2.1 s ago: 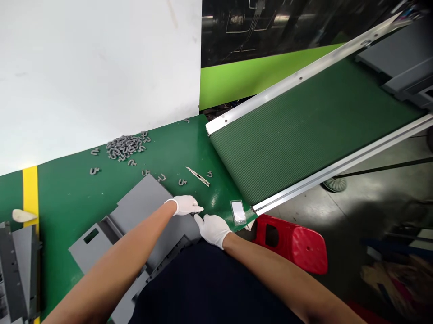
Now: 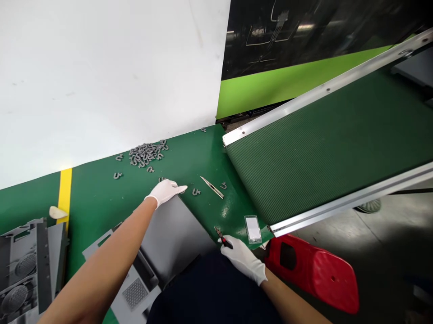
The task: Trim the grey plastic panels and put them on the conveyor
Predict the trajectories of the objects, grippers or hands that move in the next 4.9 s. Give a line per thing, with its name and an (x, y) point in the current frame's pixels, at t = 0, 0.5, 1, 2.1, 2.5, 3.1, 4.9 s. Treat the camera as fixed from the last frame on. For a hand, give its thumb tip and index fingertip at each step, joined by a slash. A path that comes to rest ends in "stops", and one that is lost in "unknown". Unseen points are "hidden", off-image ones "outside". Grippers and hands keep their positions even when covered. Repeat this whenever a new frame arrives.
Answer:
grey plastic panel: (156, 252) (152, 267) (149, 267) (154, 265) (155, 261) (159, 257) hidden
red-handled cutting pliers: (223, 239) (191, 211) (186, 207) (186, 208) (190, 204) (189, 201) (227, 225)
left hand: (186, 186)/(176, 195) (189, 190)/(177, 200) (183, 182)/(179, 193) (188, 188)/(183, 196) (189, 189)/(186, 192) (192, 188)/(188, 194) unknown
right hand: (223, 246)/(220, 247) (186, 215)/(193, 218) (181, 210)/(190, 215) (177, 211)/(192, 211) (183, 199)/(190, 210) (184, 198)/(192, 205) (221, 225)/(226, 231)

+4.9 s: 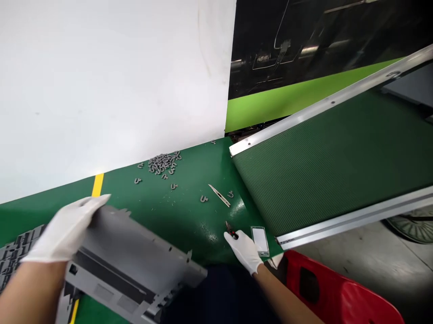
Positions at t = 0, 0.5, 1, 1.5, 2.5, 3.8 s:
grey plastic panel: hidden hidden (143, 267) (132, 267) (117, 287) (123, 287)
slim metal trimming knife: (221, 195) (221, 195) (212, 193) (200, 188) (96, 206) (100, 206)
right hand: (226, 232)/(232, 240) (229, 227)/(234, 231) (216, 197)/(216, 194) (197, 180)/(197, 189) (91, 205)/(130, 201) (94, 206)/(134, 195)

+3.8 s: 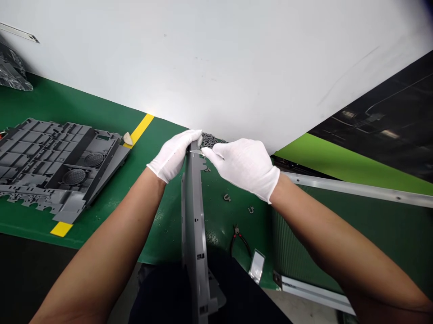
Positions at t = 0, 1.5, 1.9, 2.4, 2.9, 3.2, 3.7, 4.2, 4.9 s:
grey plastic panel: (196, 234) (197, 235) (197, 236) (197, 236) (196, 236) (196, 237) (195, 236) (193, 230) (194, 222)
slim metal trimming knife: (206, 154) (207, 158) (207, 157) (207, 158) (208, 158) (208, 158) (205, 166) (234, 163) (238, 208)
left hand: (202, 132)/(199, 146) (202, 132)/(200, 147) (203, 132)/(200, 146) (204, 132)/(200, 147) (204, 133)/(200, 147) (204, 134)/(199, 147) (202, 132)/(199, 146) (207, 147)/(207, 140) (213, 154)/(199, 129)
right hand: (204, 151)/(221, 161) (206, 155)/(223, 164) (206, 155)/(223, 165) (207, 155)/(224, 165) (207, 156)/(224, 165) (207, 156)/(224, 164) (203, 164)/(221, 172) (238, 155)/(236, 180) (241, 189)/(229, 206)

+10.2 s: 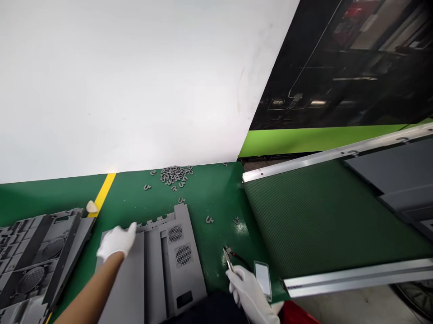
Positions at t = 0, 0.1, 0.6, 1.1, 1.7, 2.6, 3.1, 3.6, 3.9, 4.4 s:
grey plastic panel: hidden (153, 267) (151, 260) (112, 295) (143, 261) (130, 287) (133, 292) (134, 297) stops
slim metal trimming knife: (229, 262) (227, 263) (238, 273) (207, 257) (182, 234) (145, 201) (150, 203) stops
right hand: (225, 266)/(231, 285) (224, 264)/(228, 282) (237, 276)/(235, 288) (203, 255)/(203, 270) (180, 234)/(187, 249) (141, 200)/(163, 209) (145, 202)/(166, 209) (146, 203)/(168, 209) (146, 204)/(168, 209) (144, 205)/(166, 216)

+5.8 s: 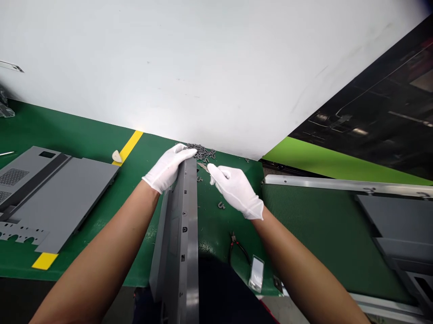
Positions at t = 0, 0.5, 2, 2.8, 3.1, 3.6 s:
slim metal trimming knife: (210, 172) (213, 232) (197, 300) (204, 313) (210, 279) (203, 273)
left hand: (198, 151)/(191, 158) (194, 171)/(190, 147) (183, 157)/(177, 157) (184, 158)/(178, 156) (186, 157)/(180, 156) (189, 156)/(184, 152)
right hand: (210, 166)/(215, 187) (214, 228)/(228, 252) (204, 299)/(229, 321) (208, 306)/outside outside/(211, 308) (192, 264)/(220, 268)

